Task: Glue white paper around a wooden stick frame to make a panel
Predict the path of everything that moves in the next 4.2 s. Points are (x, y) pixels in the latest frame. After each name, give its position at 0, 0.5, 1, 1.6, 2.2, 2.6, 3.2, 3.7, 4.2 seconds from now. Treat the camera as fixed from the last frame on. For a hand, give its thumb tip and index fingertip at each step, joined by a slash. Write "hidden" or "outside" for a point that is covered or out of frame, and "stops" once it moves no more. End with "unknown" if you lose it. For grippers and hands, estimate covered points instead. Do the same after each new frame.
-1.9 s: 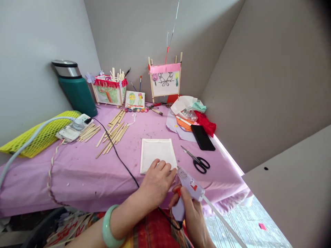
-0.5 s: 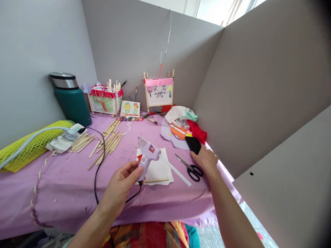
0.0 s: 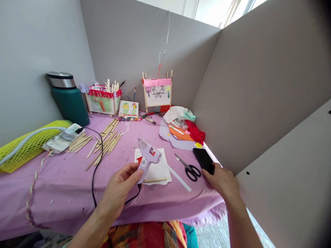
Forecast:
lilac hot glue gun: (148, 155) (148, 155) (151, 157) (183, 187) (161, 193) (154, 193) stops
black smartphone: (204, 161) (211, 172) (209, 164) (209, 169) stops
white paper panel with wooden stick frame: (156, 168) (156, 168) (156, 168) (156, 168) (145, 167) stops
left hand: (144, 169)/(143, 166) (143, 171)/(143, 168) (145, 172)/(144, 170) (165, 201)/(170, 202) (133, 185)/(136, 185) (131, 188)/(135, 186) (130, 189)/(134, 188) stops
right hand: (204, 168)/(212, 167) (211, 178)/(220, 175) (209, 169)/(216, 167) (171, 185)/(165, 184) (154, 190)/(147, 204) (148, 187)/(143, 207) (145, 187)/(142, 209) (144, 189)/(142, 211) (145, 190)/(143, 213)

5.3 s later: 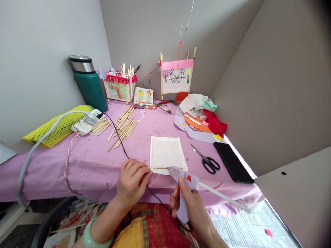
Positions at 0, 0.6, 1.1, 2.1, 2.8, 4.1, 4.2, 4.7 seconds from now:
lilac hot glue gun: (185, 182) (194, 185) (201, 188) (203, 189) (193, 188) (156, 117) stops
left hand: (149, 171)/(152, 172) (149, 171)/(152, 172) (149, 170)/(151, 171) (150, 170)/(152, 171) (149, 170)/(152, 170) (143, 162)/(144, 159) (148, 168)/(149, 163) (153, 170)/(154, 167)
right hand: (179, 176)/(175, 197) (188, 178)/(181, 199) (196, 181)/(189, 197) (197, 182)/(191, 197) (184, 185)/(177, 198) (197, 156)/(193, 158) (200, 170)/(198, 169) (188, 174)/(187, 171)

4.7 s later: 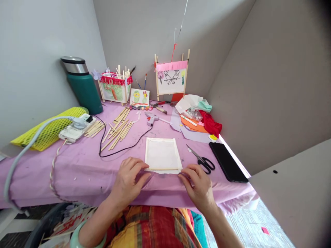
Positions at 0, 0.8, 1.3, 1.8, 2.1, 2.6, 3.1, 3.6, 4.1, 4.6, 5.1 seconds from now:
left hand: (148, 172)/(148, 169) (148, 168)/(149, 169) (150, 167)/(151, 168) (150, 165)/(150, 168) (154, 160)/(156, 157) (175, 165)/(179, 163) (177, 165)/(179, 164) (177, 164)/(180, 165) (176, 163)/(177, 167) stops
right hand: (183, 175)/(182, 172) (180, 171)/(179, 165) (179, 169)/(178, 170) (178, 165)/(178, 169) (179, 164)/(177, 164) (185, 172)/(185, 171) (187, 170)/(186, 170) (186, 170)/(185, 172) (186, 168)/(185, 170) (188, 169)/(187, 171) (185, 167)/(185, 170)

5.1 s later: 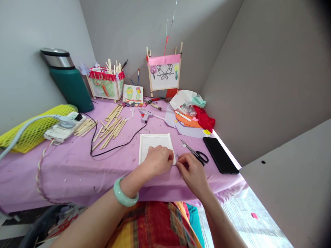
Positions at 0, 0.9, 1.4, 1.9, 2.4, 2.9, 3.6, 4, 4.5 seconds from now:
left hand: (170, 160)/(171, 163) (170, 159)/(171, 162) (169, 157)/(170, 154) (144, 149)/(148, 149) (135, 167)/(137, 166) (137, 165)/(139, 167) (136, 163)/(139, 165) (138, 160)/(140, 161) (152, 168)/(156, 166)
right hand: (180, 162)/(179, 165) (179, 163)/(175, 165) (177, 153)/(175, 158) (178, 152)/(183, 158) (145, 163)/(147, 161) (144, 164)/(144, 165) (146, 159)/(147, 161) (156, 157)/(155, 159) (156, 157)/(157, 159)

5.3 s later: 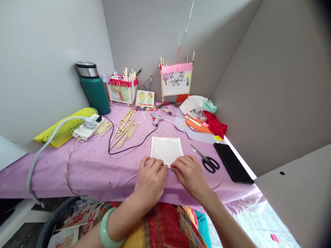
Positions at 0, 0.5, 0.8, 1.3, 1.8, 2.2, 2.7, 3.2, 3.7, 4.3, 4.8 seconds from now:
left hand: (165, 171)/(168, 169) (165, 170)/(167, 166) (158, 172)/(163, 165) (144, 164)/(150, 159) (166, 170)/(171, 167) (176, 170)/(179, 169) (179, 170)/(182, 168) (177, 166)/(178, 166) (165, 162)/(166, 166) (165, 164)/(165, 167) (158, 158)/(160, 157)
right hand: (173, 166)/(172, 168) (175, 167)/(172, 167) (178, 169)/(173, 165) (180, 169)/(175, 165) (183, 164)/(178, 158) (188, 159)/(185, 153) (194, 159)/(193, 152) (197, 159)/(198, 153) (183, 167)/(181, 166) (177, 156)/(179, 161) (187, 152)/(189, 157)

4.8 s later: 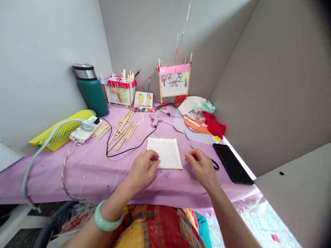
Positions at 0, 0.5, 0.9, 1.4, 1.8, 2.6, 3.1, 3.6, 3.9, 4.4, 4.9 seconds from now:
left hand: (157, 161)/(159, 159) (171, 187)/(176, 182) (167, 188)/(170, 190) (159, 186)/(158, 190) (140, 169)/(144, 165) (145, 166)/(150, 162) (146, 165)/(151, 161) (157, 169)/(162, 166) (167, 169)/(172, 166) (166, 165)/(169, 160) (169, 168)/(169, 165)
right hand: (187, 154)/(189, 159) (176, 179)/(172, 188) (173, 186)/(167, 194) (169, 187)/(163, 188) (157, 171)/(154, 156) (165, 169)/(158, 154) (180, 165)/(176, 151) (182, 169)/(175, 156) (184, 168)/(177, 155) (192, 162)/(188, 150) (186, 172)/(181, 157)

